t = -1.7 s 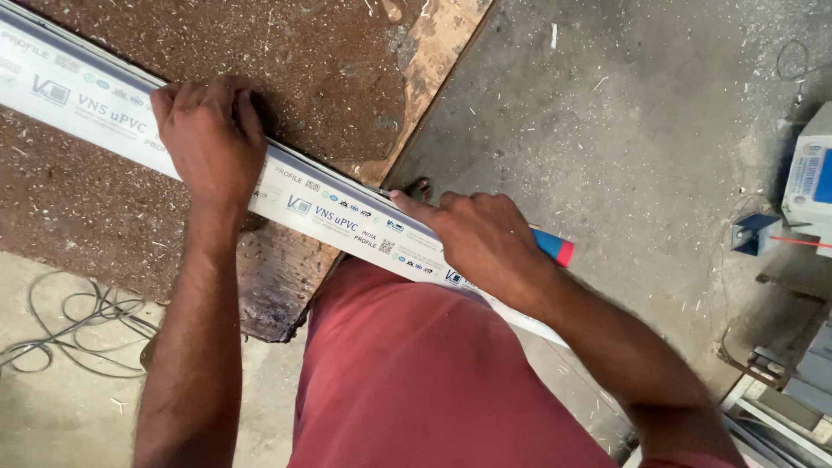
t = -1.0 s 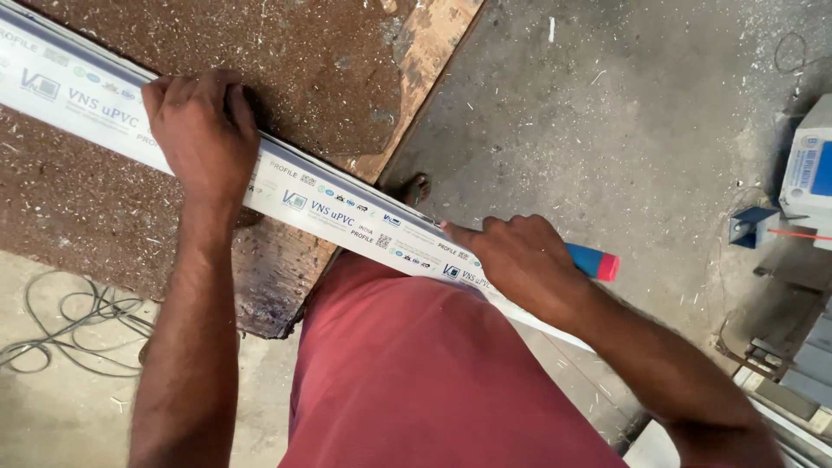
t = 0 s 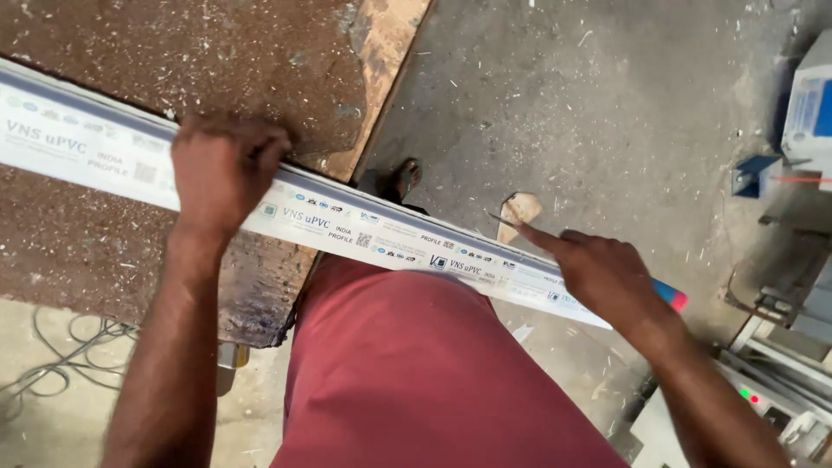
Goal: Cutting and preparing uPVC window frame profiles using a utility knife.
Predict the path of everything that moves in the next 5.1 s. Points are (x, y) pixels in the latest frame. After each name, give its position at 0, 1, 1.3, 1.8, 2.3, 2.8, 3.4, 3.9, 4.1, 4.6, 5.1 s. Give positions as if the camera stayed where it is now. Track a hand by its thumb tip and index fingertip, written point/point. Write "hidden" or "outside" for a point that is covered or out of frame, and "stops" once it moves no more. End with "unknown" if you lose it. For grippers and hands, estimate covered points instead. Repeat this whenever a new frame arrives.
long white uPVC profile: (260, 198) (290, 213) (282, 206) (282, 205) (281, 205) (276, 206) (286, 208) (342, 231) (374, 236) (464, 259) (513, 281)
chisel with blue and red handle: (605, 263) (531, 296) (477, 234) (474, 220) (458, 219) (451, 221) (581, 273) (685, 318) (649, 298) (722, 349) (664, 299)
left hand: (282, 140)/(283, 141) (336, 168)/(340, 168) (262, 129)/(261, 129) (258, 123)/(255, 125) (263, 126)/(261, 125) (263, 130)/(261, 127) (265, 136)/(262, 132) (300, 158)/(296, 154) (380, 205)/(378, 191) (583, 276)/(576, 276) (518, 239)/(517, 231)
right hand: (570, 262)/(521, 224) (500, 286)/(492, 259) (457, 239)/(412, 207) (438, 227)/(394, 201) (425, 225)/(380, 192) (404, 219)/(372, 191) (543, 273)/(509, 246) (644, 301)/(612, 272) (619, 294)/(589, 260) (693, 330)/(699, 308) (640, 304)/(619, 282)

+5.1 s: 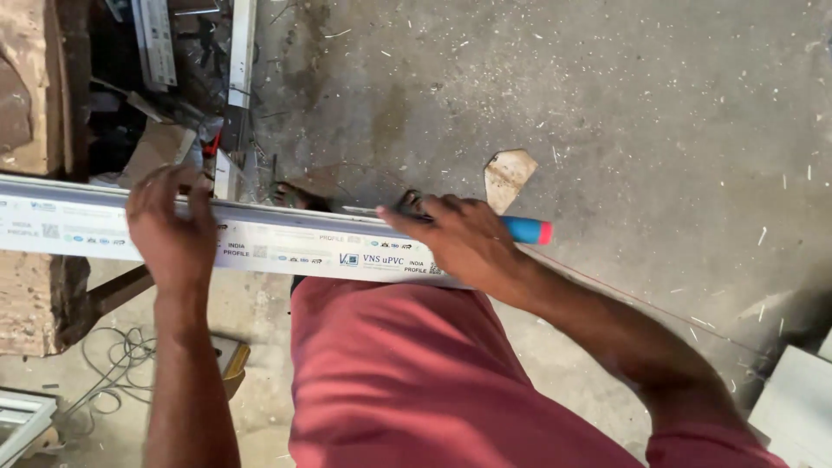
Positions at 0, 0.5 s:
chisel with blue and red handle: (468, 224) (413, 211)
left hand: (197, 182)/(195, 174) (175, 198)/(187, 184)
right hand: (438, 236)/(381, 211) (378, 236)/(349, 210)

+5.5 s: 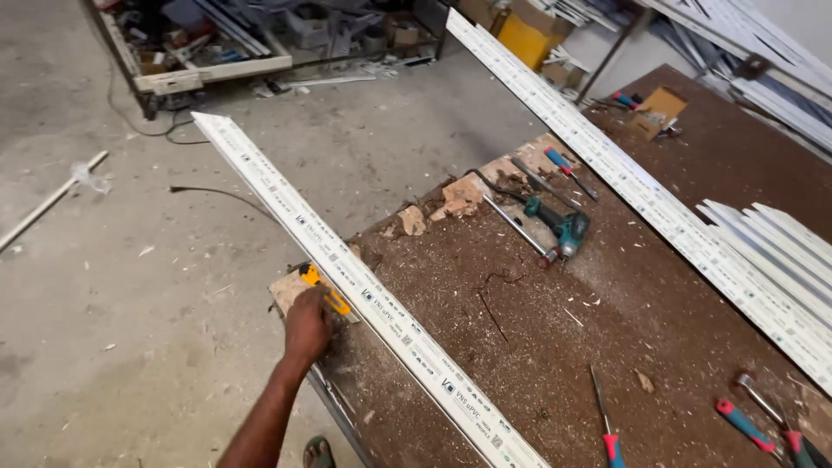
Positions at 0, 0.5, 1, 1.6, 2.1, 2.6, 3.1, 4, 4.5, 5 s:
long white uPVC profile: (390, 322) (390, 322) (417, 355) (459, 404) (419, 340) (433, 311) (384, 307) (391, 317) (402, 316) (404, 317)
yellow utility knife: (326, 291) (320, 301) outside outside (334, 449) (495, 327) (540, 317) (534, 322) (546, 326) (557, 330)
left hand: (325, 315)/(327, 291) (311, 299)/(315, 294) outside outside (344, 450)/(335, 441) (500, 340)/(495, 325) (383, 262)/(364, 247) (382, 268)/(369, 261) (390, 265)/(375, 255) (393, 273)/(377, 259)

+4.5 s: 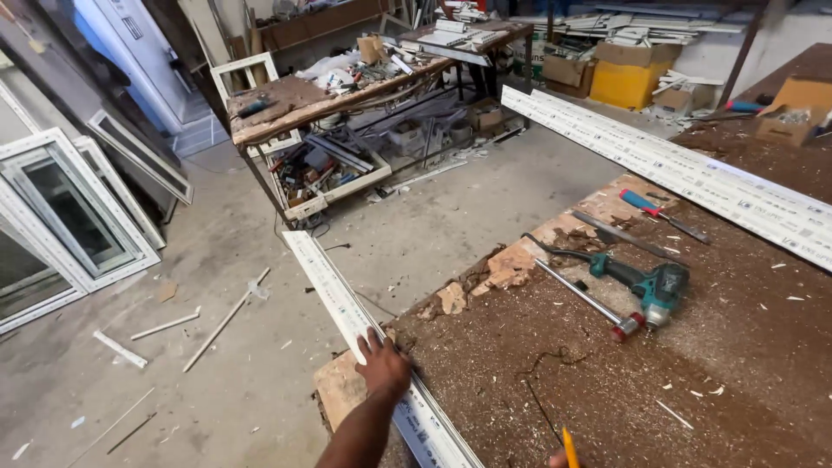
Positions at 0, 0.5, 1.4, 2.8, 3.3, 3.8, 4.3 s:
long white uPVC profile: (413, 409) (414, 410) (395, 375) (402, 398) (405, 403) (407, 405) (356, 331)
yellow utility knife: (607, 429) (636, 435) (584, 439) (585, 431) (565, 427) (598, 431) (586, 397)
left hand: (400, 351)/(390, 341) (402, 359)/(390, 345) (411, 342)/(394, 343) (402, 349)/(387, 346) (402, 352)/(386, 346) (402, 352)/(389, 342) (508, 420)/(506, 381)

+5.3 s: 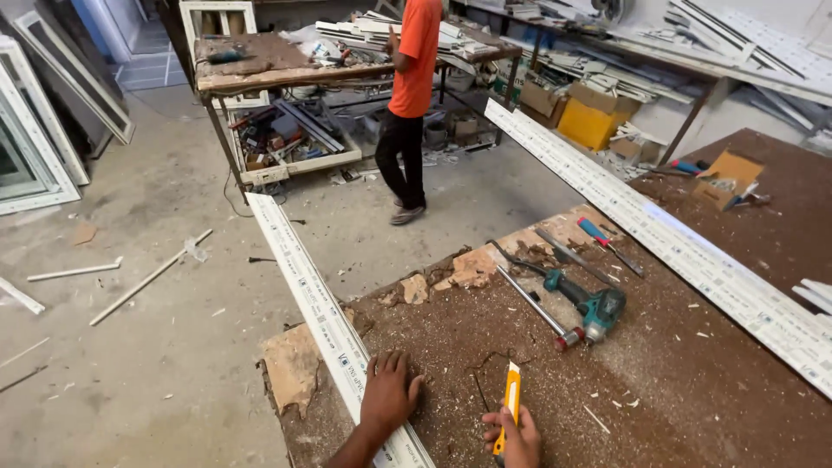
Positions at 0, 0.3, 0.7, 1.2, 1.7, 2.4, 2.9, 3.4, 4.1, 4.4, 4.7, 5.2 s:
long white uPVC profile: (370, 396) (372, 400) (387, 424) (388, 430) (386, 435) (385, 430) (383, 427) (382, 427) (383, 430) (378, 425) (353, 401) (353, 464)
yellow utility knife: (510, 406) (516, 405) (512, 408) (508, 410) (511, 408) (529, 409) (519, 410) (525, 418) (515, 410) (510, 415) (501, 413) (440, 410)
left hand: (420, 373)/(405, 349) (418, 378)/(407, 367) (415, 381)/(405, 371) (414, 380)/(405, 373) (412, 380)/(405, 373) (413, 382)/(405, 376) (412, 383)/(405, 378) (413, 383)/(405, 381) (407, 379)/(404, 372) (376, 360)/(343, 334) (336, 305)/(297, 297) (328, 319)/(297, 295)
right hand: (506, 406)/(504, 398) (513, 408)/(511, 397) (511, 406)/(506, 395) (509, 409)/(505, 397) (514, 408)/(508, 396) (536, 413)/(524, 398) (525, 412)/(513, 400) (540, 410)/(516, 414) (510, 410)/(509, 396) (507, 416)/(508, 398) (500, 413)/(504, 395) (451, 437)/(443, 398)

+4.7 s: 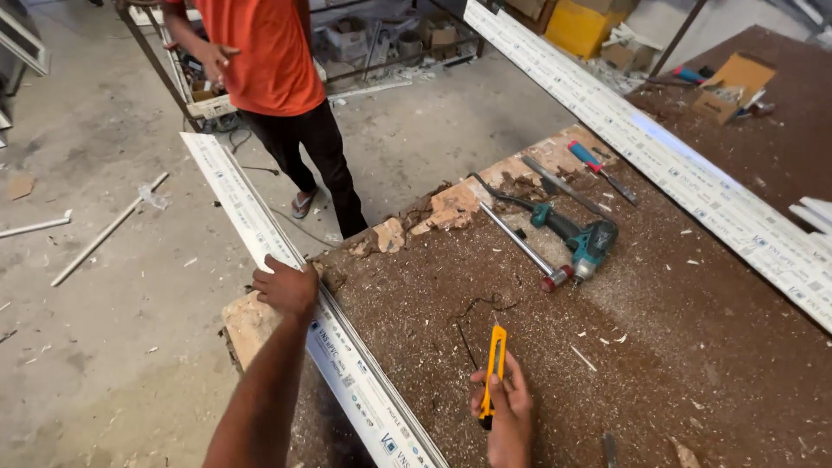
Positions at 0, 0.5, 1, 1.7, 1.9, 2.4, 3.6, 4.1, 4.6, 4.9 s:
long white uPVC profile: (341, 358) (348, 416) (350, 420) (363, 416) (365, 424) (345, 395) (338, 352) stops
yellow utility knife: (494, 373) (429, 376) (425, 384) (421, 378) (415, 352) (437, 326) (427, 333) (407, 360) (402, 358) (406, 352)
left hand: (308, 266)/(262, 260) (302, 279)/(263, 257) (297, 278)/(260, 257) (300, 278)/(264, 258) (296, 277)/(274, 267) (329, 255)/(328, 254) unknown
right hand: (493, 375)/(497, 352) (443, 401)/(432, 364) (438, 396)/(429, 368) (428, 391)/(420, 363) (422, 368)/(416, 336) (437, 342)/(442, 313) (425, 346)/(430, 320) (419, 363)/(415, 342) (416, 370)/(409, 347) (418, 356)/(410, 335)

